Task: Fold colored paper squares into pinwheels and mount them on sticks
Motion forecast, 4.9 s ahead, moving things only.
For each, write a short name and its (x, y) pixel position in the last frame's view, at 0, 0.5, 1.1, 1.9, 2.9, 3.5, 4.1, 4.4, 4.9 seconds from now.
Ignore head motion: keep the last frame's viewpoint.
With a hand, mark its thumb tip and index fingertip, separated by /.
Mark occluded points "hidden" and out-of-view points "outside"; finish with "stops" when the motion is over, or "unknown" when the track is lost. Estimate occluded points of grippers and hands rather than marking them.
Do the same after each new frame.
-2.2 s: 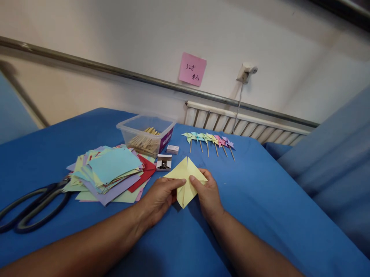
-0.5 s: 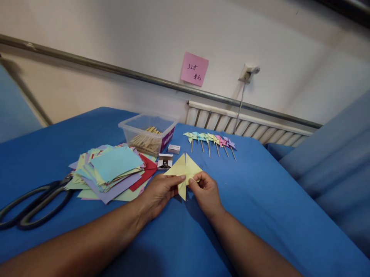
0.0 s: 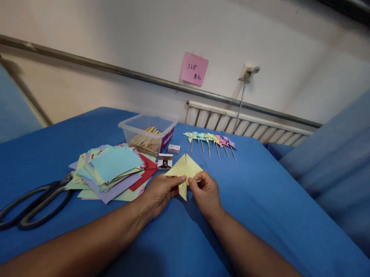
yellow paper pinwheel: (186, 175) (186, 175) (185, 174) (189, 187) (189, 183) (189, 182) (179, 169) (180, 170) (185, 173)
left hand: (189, 178)/(188, 178) (189, 178)/(188, 178) (187, 177)/(186, 181) (188, 189)/(185, 190) (189, 179)/(187, 180) (192, 181)/(194, 178) (180, 170)/(181, 165) (180, 171)/(183, 170) (186, 175)/(188, 173)
right hand: (190, 179)/(194, 184) (190, 179)/(193, 185) (187, 181)/(190, 187) (186, 184)/(188, 176) (189, 177)/(194, 175) (190, 177)/(195, 173) (192, 182)/(197, 172) (183, 189)/(181, 184) (190, 178)/(191, 183)

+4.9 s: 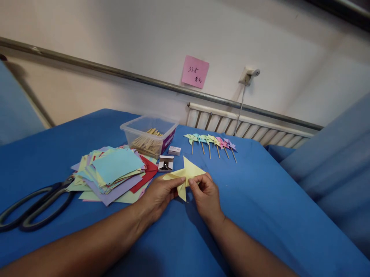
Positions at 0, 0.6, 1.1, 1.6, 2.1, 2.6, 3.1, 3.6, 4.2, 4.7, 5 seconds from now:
yellow paper pinwheel: (186, 175) (187, 177) (187, 178) (187, 178) (189, 186) (187, 189) (189, 182) (180, 173) (184, 177) stops
left hand: (187, 177)/(188, 175) (189, 180)/(188, 181) (190, 180)/(188, 182) (190, 181)/(185, 185) (188, 186)/(190, 183) (187, 188)/(186, 187) (191, 181)/(194, 178) (181, 172)/(182, 169) (185, 178)/(187, 175) (188, 178)/(188, 175) (188, 179)/(189, 175)
right hand: (191, 181)/(192, 186) (189, 181)/(192, 187) (190, 180)/(192, 188) (189, 181)/(192, 189) (197, 176)/(193, 179) (185, 184)/(192, 187) (190, 177)/(193, 181) (194, 177)/(196, 173) (187, 183)/(188, 187) (189, 181)/(193, 187) (188, 182)/(192, 188)

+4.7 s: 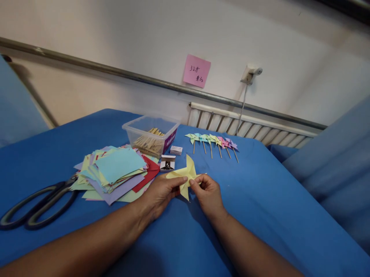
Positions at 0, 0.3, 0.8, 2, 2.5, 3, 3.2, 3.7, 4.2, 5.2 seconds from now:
yellow paper pinwheel: (188, 176) (188, 176) (189, 177) (189, 183) (184, 175) (159, 152) (159, 151) (162, 154) (159, 151) (179, 171)
left hand: (190, 177)/(189, 174) (190, 178)/(191, 175) (191, 179)/(192, 176) (193, 185)/(190, 183) (186, 177)/(184, 176) (161, 154)/(159, 154) (161, 155)/(160, 153) (163, 157)/(163, 155) (161, 155)/(160, 154) (178, 172)/(177, 171)
right hand: (191, 180)/(195, 186) (190, 181)/(194, 187) (190, 181)/(195, 187) (190, 182)/(189, 181) (194, 178)/(190, 184) (170, 171)/(164, 170) (167, 168)/(163, 168) (165, 167)/(160, 161) (169, 162)/(168, 164) (195, 179)/(195, 179)

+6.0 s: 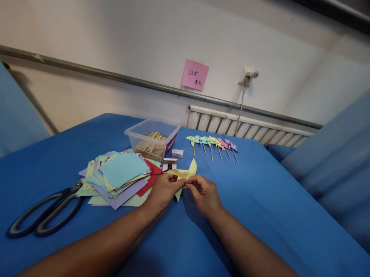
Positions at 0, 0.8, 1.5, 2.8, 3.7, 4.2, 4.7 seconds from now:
right hand: (189, 185)/(185, 185) (188, 184)/(185, 184) (192, 182)/(190, 183) (193, 182)/(191, 183) (192, 183)/(191, 184) (192, 182)/(192, 184) (191, 182)/(200, 169)

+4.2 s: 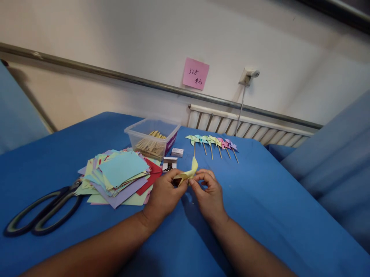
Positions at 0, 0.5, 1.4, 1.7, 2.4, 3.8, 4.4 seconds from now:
yellow paper pinwheel: (190, 174) (191, 176) (190, 181) (191, 179) (190, 179) (180, 173) (180, 177)
left hand: (188, 181)/(186, 182) (189, 181)/(186, 182) (189, 184)/(187, 184) (190, 182)/(188, 183) (192, 183)/(188, 177) (184, 172)/(185, 172) (185, 176)/(185, 176)
right hand: (192, 181)/(192, 183) (191, 180)/(200, 168) (191, 182)/(190, 180) (191, 181)/(191, 178) (190, 180)/(190, 177) (189, 190)/(182, 176) (189, 191)/(182, 179)

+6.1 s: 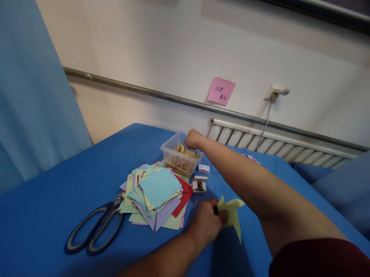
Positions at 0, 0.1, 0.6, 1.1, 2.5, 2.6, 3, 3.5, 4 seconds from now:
yellow paper pinwheel: (230, 213) (229, 208) (221, 194) stops
wooden stick: hidden (200, 139) (234, 195) (226, 204) stops
left hand: (228, 215)/(227, 215) (227, 211)/(226, 211) (225, 196)/(222, 195) (222, 193)/(221, 195) (224, 195)/(221, 196) stops

